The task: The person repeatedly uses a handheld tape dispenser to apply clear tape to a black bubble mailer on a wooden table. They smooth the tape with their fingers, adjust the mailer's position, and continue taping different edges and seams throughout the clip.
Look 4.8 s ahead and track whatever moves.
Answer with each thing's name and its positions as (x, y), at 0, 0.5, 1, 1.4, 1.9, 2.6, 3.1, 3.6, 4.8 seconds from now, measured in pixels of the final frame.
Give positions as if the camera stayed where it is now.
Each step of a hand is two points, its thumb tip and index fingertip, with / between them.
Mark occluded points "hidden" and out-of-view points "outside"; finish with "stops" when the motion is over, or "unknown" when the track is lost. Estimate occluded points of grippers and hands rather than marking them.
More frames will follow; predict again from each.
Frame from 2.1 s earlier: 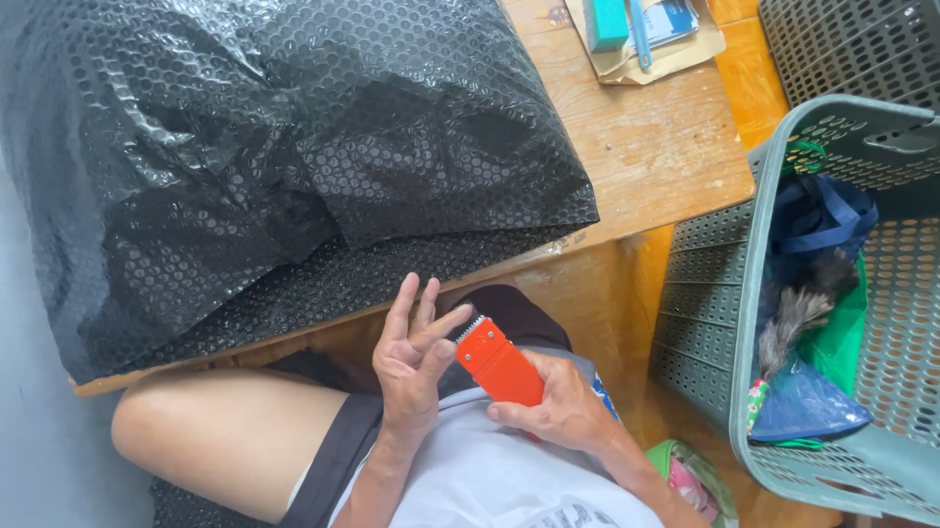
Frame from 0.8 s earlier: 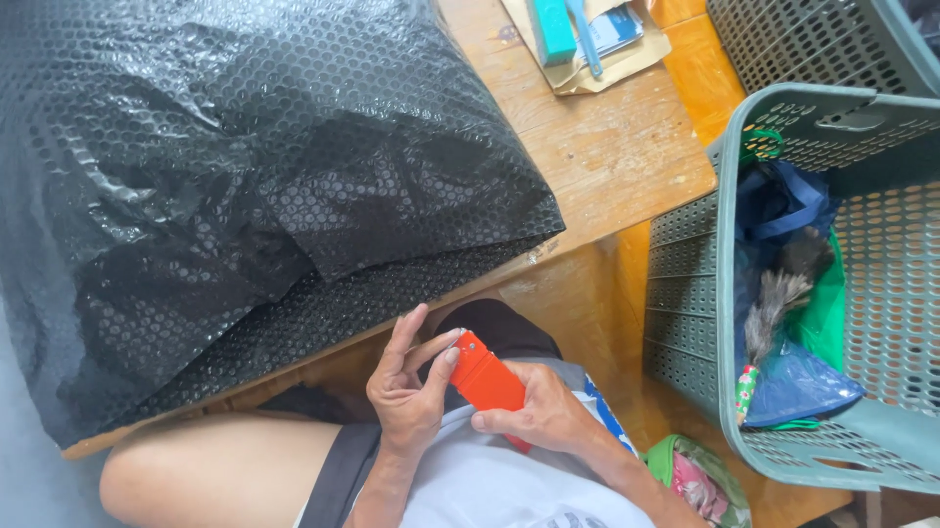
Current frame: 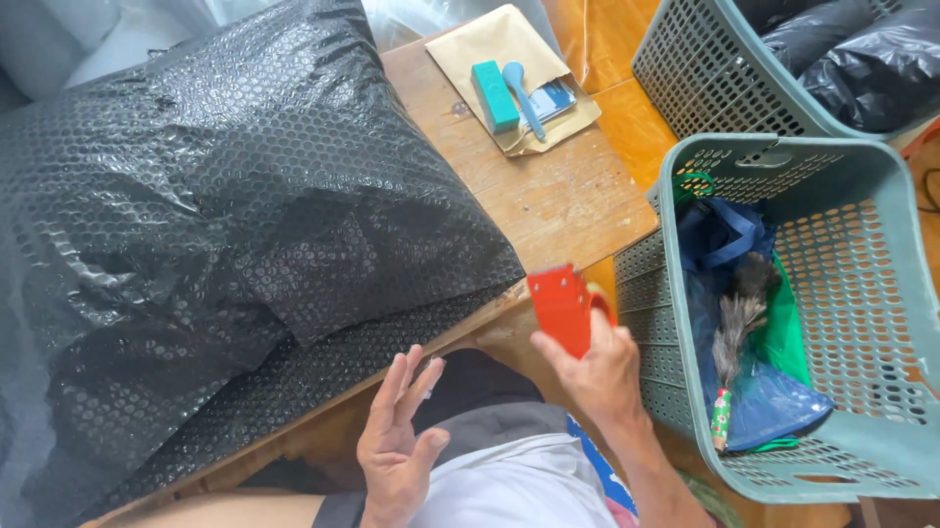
red handheld tape dispenser: (566, 309) (558, 191) stops
small piece of clear tape: (429, 389) (430, 385) (440, 368) (453, 365) (457, 375) (490, 374) (600, 275) (593, 266) hidden
left hand: (443, 430)/(400, 359) (405, 431)/(397, 352) (421, 415)/(407, 341) (436, 421)/(410, 347) (440, 430)/(415, 350) (450, 414)/(416, 340) (438, 385)/(409, 343) (436, 386)/(417, 349) (420, 397)/(418, 365)
right hand: (536, 342)/(581, 329) (525, 216)/(563, 201) (465, 356)/(452, 349) (457, 362)/(458, 364) (465, 379)/(466, 382) (508, 377)/(511, 385) (605, 276)/(620, 284) (598, 263)/(616, 275) (537, 218)/(565, 204)

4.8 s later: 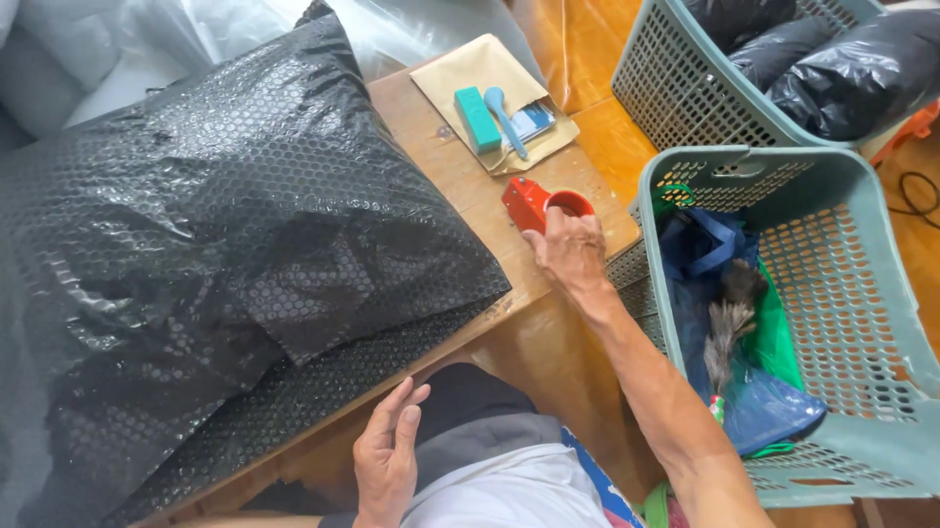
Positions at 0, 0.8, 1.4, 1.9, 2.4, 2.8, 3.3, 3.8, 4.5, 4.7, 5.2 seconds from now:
red handheld tape dispenser: (542, 210) (462, 428) (450, 439) (441, 444) (446, 450) (449, 449) (449, 445) (447, 441) (530, 374) (576, 266) (541, 200)
small piece of clear tape: hidden hidden hidden hidden hidden hidden hidden (408, 408) (412, 385) (407, 384) (433, 392)
left hand: (412, 411)/(410, 380) (347, 418)/(380, 364) (372, 412)/(394, 375) (382, 406)/(373, 380) (385, 409)/(378, 386) (349, 412)/(360, 379) (340, 423)/(395, 395) (417, 422)/(371, 380) (427, 424)/(378, 369) (420, 427)/(363, 367) (400, 441)/(422, 411)
right hand: (523, 234)/(549, 219) (475, 442)/(467, 430) (464, 457)/(462, 448) (450, 494)/(463, 462) (454, 500)/(461, 469) (452, 495)/(453, 468) (457, 491)/(465, 459) (451, 490)/(463, 463) (512, 408)/(530, 395) (549, 292)/(589, 291) (513, 233)/(548, 209)

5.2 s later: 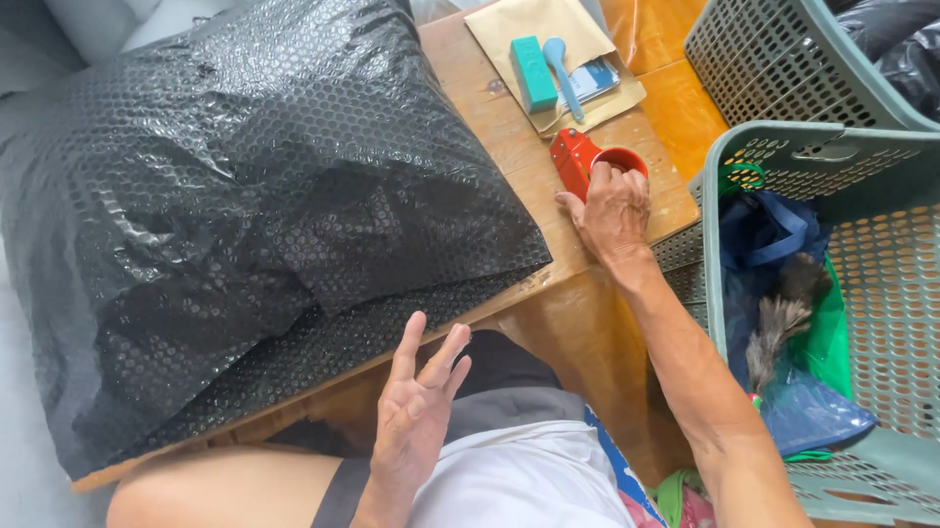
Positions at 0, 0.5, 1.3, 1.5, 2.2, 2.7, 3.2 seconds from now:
small piece of clear tape: (458, 356) (463, 342) (463, 348) (464, 353) (463, 363) (473, 363) (484, 362)
left hand: (421, 401)/(446, 374) (431, 400)/(419, 316) (466, 423)/(419, 324) (476, 425)/(422, 326) (490, 438)/(434, 332) (486, 421)/(429, 326) (446, 360)/(390, 308)
right hand: (556, 199)/(597, 176) (478, 338)/(471, 323) (470, 345)/(479, 335) (472, 350)/(482, 340) (474, 367)/(480, 364) (485, 368)/(496, 355) (499, 361)/(510, 339)

